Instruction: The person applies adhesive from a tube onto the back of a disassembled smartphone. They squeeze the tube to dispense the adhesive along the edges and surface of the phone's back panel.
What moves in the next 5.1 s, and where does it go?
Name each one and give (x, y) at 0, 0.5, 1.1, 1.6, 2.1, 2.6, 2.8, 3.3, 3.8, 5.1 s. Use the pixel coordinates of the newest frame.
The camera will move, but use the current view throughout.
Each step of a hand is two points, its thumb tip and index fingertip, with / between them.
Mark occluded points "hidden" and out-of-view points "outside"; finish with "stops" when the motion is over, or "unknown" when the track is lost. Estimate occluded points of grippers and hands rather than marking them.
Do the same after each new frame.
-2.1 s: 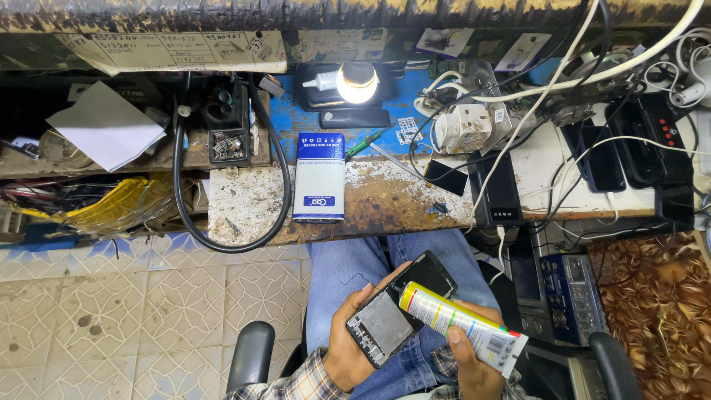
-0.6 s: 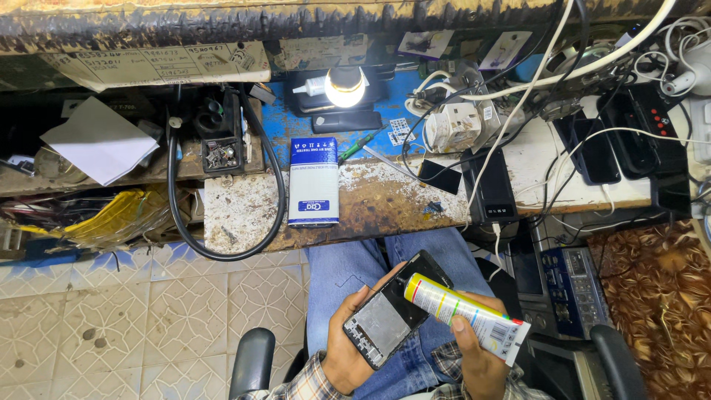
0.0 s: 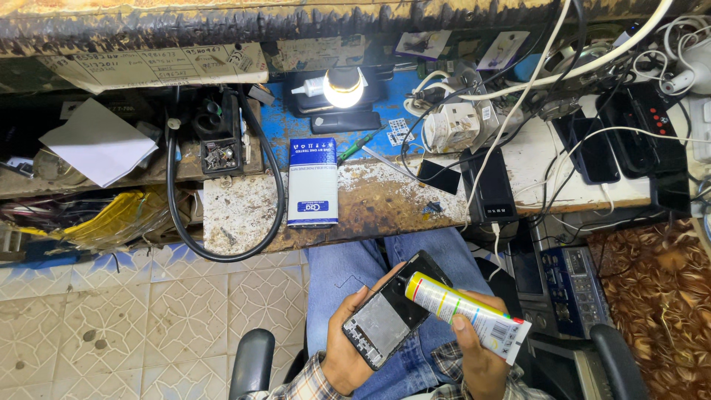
yellow and white adhesive tube: (465, 316) (467, 314) (468, 312) (471, 307) (469, 308) (473, 305) (474, 304) stops
right hand: (459, 318)/(464, 297) (461, 314)/(466, 293) (461, 313)/(467, 292) (465, 307)/(470, 289) (464, 309)/(467, 290) (467, 304)/(470, 287) (468, 303)/(473, 285) (470, 303)/(474, 285) (475, 296)/(475, 280) (474, 305)/(476, 284)

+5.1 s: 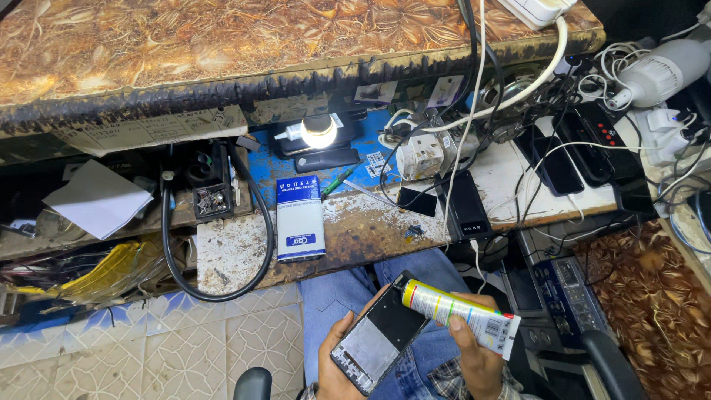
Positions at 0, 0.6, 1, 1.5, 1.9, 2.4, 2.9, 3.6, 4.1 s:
yellow and white adhesive tube: (459, 316) (464, 312) (467, 311) (468, 311) (470, 310) (472, 310) stops
right hand: (455, 317)/(456, 298) (459, 313)/(461, 295) (460, 310)/(464, 293) (462, 312)/(464, 293) (463, 310)/(467, 292) (466, 308)/(471, 292) (466, 307)/(470, 291) stops

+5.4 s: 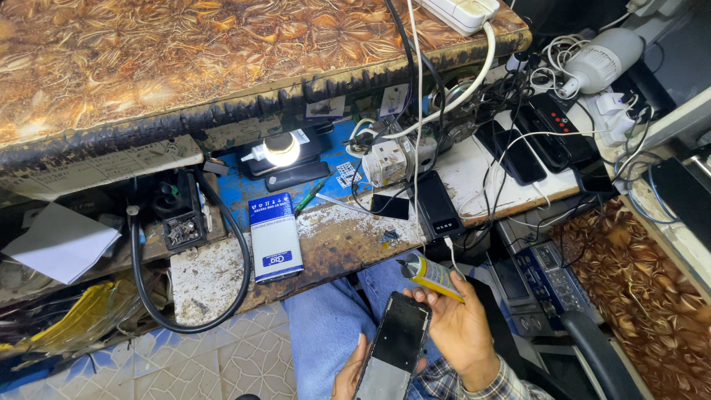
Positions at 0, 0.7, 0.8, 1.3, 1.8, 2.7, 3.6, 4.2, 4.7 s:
disassembled black smartphone: (393, 351) (380, 352) (376, 347) (363, 338) (368, 352) (375, 356) (378, 355) stops
yellow and white adhesive tube: (435, 278) (450, 270) (451, 273) (441, 294) (410, 344) (408, 340) (434, 331) (407, 346) (411, 344)
left hand: (362, 336)/(394, 316) (353, 340)/(394, 310) (352, 341)/(387, 307) (331, 321)/(369, 296) (334, 330)/(384, 309) (340, 336)/(377, 314) (341, 333)/(379, 314) (343, 336)/(380, 315) (343, 337)/(373, 314)
right hand: (455, 272)/(430, 281) (465, 265)/(445, 276) (468, 270)/(449, 282) (458, 292)/(438, 295) (408, 357)/(406, 324) (402, 354)/(406, 319) (436, 343)/(433, 310) (400, 362)/(406, 324) (401, 359)/(409, 322)

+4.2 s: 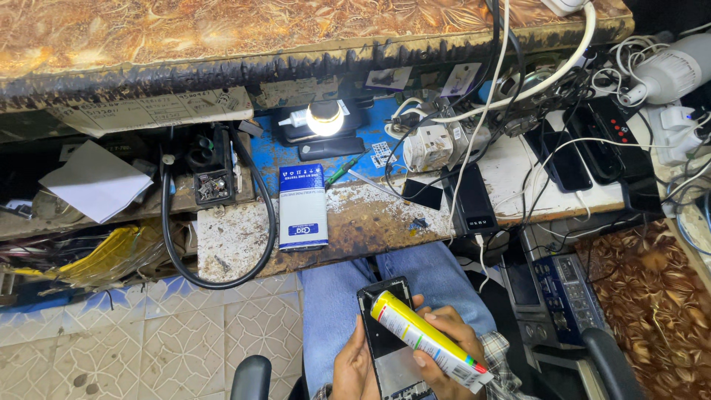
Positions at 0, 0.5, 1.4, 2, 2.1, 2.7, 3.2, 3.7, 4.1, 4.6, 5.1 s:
disassembled black smartphone: (397, 343) (396, 344) (396, 343) (400, 344) (399, 345) (372, 329) (360, 317) (357, 316) (364, 320) stops
yellow and white adhesive tube: (429, 339) (431, 338) (438, 336) (432, 341) (431, 343) (471, 272) (404, 284) (388, 293) (394, 296) (396, 298) (399, 303)
left hand: (360, 318)/(399, 303) (360, 319)/(392, 300) (361, 318)/(395, 297) (363, 320)/(396, 304) (363, 319)/(398, 305) (327, 296)/(387, 281) (322, 296)/(371, 271) (328, 298)/(370, 288) (347, 302)/(383, 291) (354, 307)/(385, 293) (361, 312)/(386, 296)
right hand: (419, 354)/(431, 317) (420, 351)/(433, 315) (427, 346)/(440, 314) (423, 351)/(434, 315) (421, 356)/(431, 320) (492, 303)/(473, 254) (412, 310)/(408, 274) (403, 329)/(388, 284) (404, 339)/(395, 292) (399, 339)/(405, 295) (410, 334)/(403, 309)

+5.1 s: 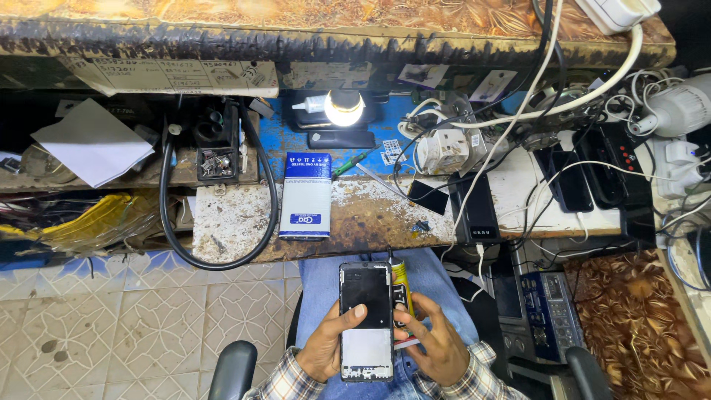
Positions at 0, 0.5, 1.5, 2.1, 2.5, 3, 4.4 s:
disassembled black smartphone: (367, 321) (370, 323) (377, 326) (376, 324) (377, 323) (377, 325) (382, 332)
yellow and white adhesive tube: (401, 302) (403, 297) (408, 296) (406, 293) (407, 288) (409, 288) (415, 297)
small black tube cap: (422, 226) (422, 226) (422, 226) (422, 226) (421, 226) (418, 227) (417, 273)
left hand: (366, 308)/(390, 295) (369, 311)/(394, 292) (381, 315)/(403, 296) (380, 313)/(401, 290) (381, 312)/(401, 291) (382, 313)/(402, 291) (389, 322)/(407, 298)
right hand: (406, 335)/(404, 309) (418, 347)/(433, 295) (406, 368)/(412, 369) (421, 252)/(418, 248) (414, 225)/(412, 216) (422, 231)/(424, 223) (424, 268)/(413, 268)

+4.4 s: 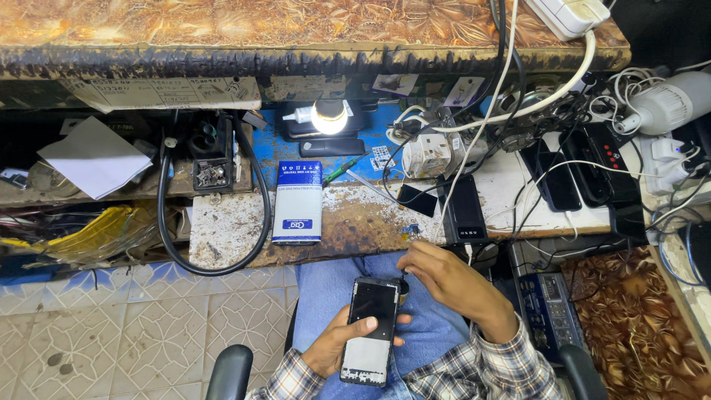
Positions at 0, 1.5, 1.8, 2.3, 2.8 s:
disassembled black smartphone: (370, 331) (373, 336) (373, 337) (372, 337) (335, 299)
yellow and white adhesive tube: (402, 296) (406, 303) (406, 304) (406, 303) (395, 233)
small black tube cap: (403, 273) (405, 286) (406, 288) (407, 287) (432, 221)
left hand: (375, 320)/(395, 298) (380, 323)/(398, 305) (379, 325)/(398, 305) (379, 324)/(396, 304) (303, 268)/(354, 257)
right hand: (408, 267)/(398, 268) (401, 278)/(426, 289) (403, 287)/(421, 295) (400, 282)/(420, 290) (426, 217)/(432, 221)

